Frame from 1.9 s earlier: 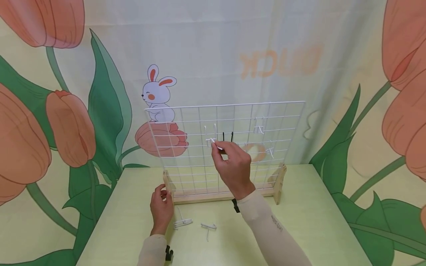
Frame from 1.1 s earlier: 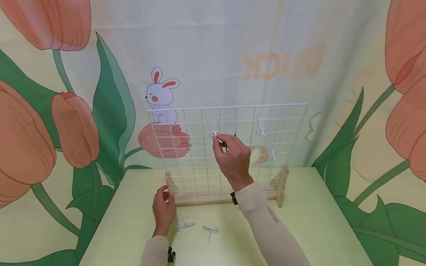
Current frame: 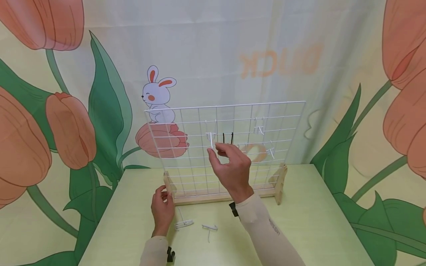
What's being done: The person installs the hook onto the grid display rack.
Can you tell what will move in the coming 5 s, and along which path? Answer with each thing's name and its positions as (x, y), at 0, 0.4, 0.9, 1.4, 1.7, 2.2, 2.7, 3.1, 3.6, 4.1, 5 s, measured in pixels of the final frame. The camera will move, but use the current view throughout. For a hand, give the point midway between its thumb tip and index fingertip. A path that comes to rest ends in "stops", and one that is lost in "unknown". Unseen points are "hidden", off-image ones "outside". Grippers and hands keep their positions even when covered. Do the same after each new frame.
right hand: (212, 147) (219, 150) (226, 165) (222, 185) (219, 197) (217, 214) (216, 222) (215, 224) (214, 223) (213, 219) (215, 209)

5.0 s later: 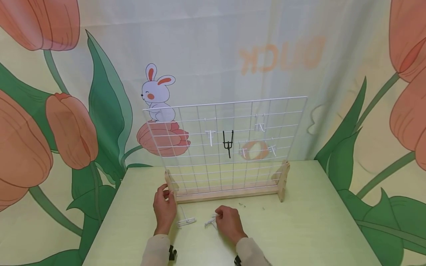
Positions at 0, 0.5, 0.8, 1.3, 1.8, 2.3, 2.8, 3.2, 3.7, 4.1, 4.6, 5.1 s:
white metal hook: (212, 221) (212, 220) (211, 220) (211, 221) (211, 221) (211, 222) (212, 219) (212, 213) (208, 197) (204, 187) (203, 169) (201, 159)
right hand: (217, 208) (216, 209) (216, 214) (215, 216) (214, 216) (214, 214) (215, 211) (213, 204) (210, 192) (206, 180) (206, 165) (203, 158)

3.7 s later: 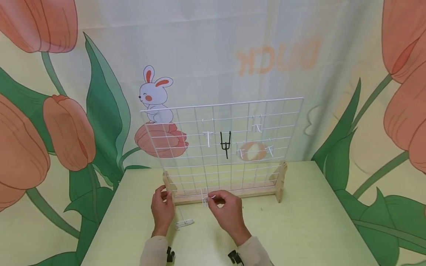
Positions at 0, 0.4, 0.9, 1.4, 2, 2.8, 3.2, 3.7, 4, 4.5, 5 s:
white metal hook: (206, 198) (202, 187) (202, 169) (200, 160) (197, 156) stops
right hand: (208, 192) (204, 181) (204, 166) (201, 158) (198, 154) (195, 154) (194, 156) (196, 162) (202, 169) (211, 185) (205, 199)

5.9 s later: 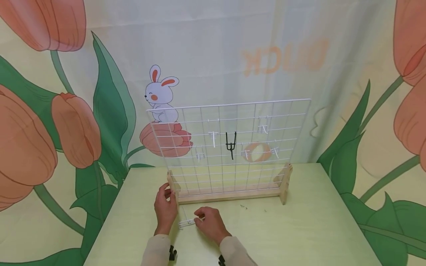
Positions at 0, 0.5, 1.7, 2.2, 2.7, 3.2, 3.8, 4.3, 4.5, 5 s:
white metal hook: (187, 222) (187, 222) (195, 226) (196, 228) stops
right hand: (196, 210) (195, 213) (203, 221) (202, 226) (200, 230) (200, 223) (203, 217) (203, 220) stops

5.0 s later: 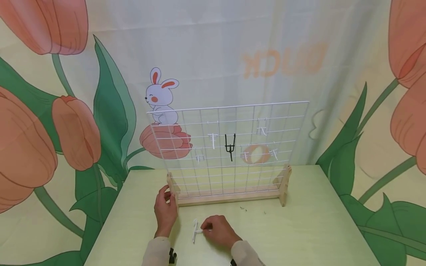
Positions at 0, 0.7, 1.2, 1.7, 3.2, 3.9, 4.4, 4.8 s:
white metal hook: (197, 231) (200, 228) (203, 224) (201, 214) (185, 176) (181, 158) (179, 149) (180, 147)
right hand: (204, 222) (207, 213) (208, 211) (207, 202) (191, 177) (185, 163) (182, 155) (180, 152)

